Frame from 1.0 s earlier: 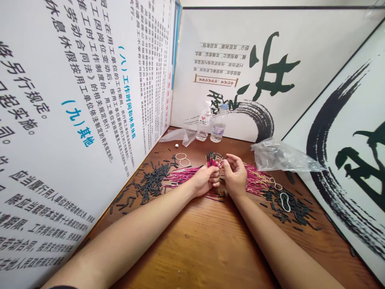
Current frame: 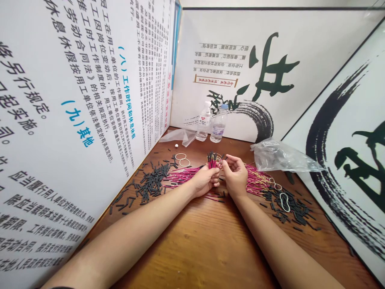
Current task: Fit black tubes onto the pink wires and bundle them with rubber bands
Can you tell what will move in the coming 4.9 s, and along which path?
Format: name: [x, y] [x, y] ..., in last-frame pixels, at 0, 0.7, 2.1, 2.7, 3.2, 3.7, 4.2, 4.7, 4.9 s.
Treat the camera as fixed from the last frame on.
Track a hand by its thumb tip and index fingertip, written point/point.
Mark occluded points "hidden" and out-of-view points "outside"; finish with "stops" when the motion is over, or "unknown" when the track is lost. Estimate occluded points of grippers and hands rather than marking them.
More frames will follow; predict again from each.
right hand: [223, 161]/[226, 157] [223, 162]/[226, 158] [223, 164]/[221, 156] [228, 163]/[226, 164] [233, 163]/[231, 163] [240, 162]/[239, 160] [263, 203]/[265, 205] [230, 166]/[229, 168] [229, 158]/[226, 159]

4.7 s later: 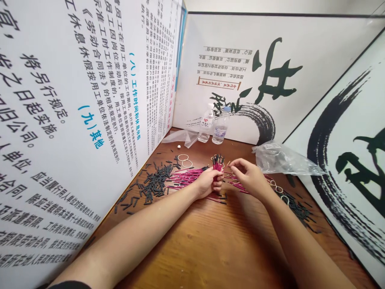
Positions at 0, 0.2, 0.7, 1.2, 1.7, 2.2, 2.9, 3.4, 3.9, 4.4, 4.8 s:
right hand: [232, 168]/[231, 170] [231, 161]/[229, 161] [232, 162]/[229, 162] [230, 161]/[231, 157] [228, 163]/[228, 158] [225, 164]/[226, 159] [225, 167]/[228, 161] [230, 165]/[229, 162] [271, 170]/[270, 166] [293, 196]/[285, 195] [278, 195]/[277, 196]

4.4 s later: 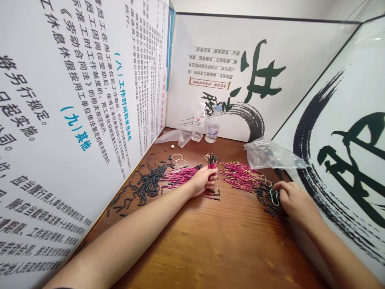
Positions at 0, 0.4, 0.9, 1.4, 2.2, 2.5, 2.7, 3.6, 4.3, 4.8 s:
right hand: [280, 189]/[273, 189] [267, 189]/[267, 189] [266, 188]/[266, 189] [265, 188]/[263, 187] [261, 180]/[263, 184] [233, 176]/[233, 183] [221, 169]/[219, 174] [221, 166]/[218, 166] [228, 162]/[225, 164] [226, 162]/[222, 161]

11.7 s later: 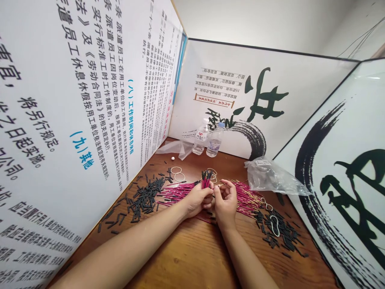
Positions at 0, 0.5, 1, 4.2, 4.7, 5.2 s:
left hand: [216, 192]/[212, 188] [215, 191]/[212, 187] [213, 189]/[213, 185] [213, 194]/[212, 196] [214, 195]/[213, 197] [218, 195]/[217, 197]
right hand: [216, 186]/[222, 182] [218, 186]/[221, 183] [228, 187]/[226, 184] unknown

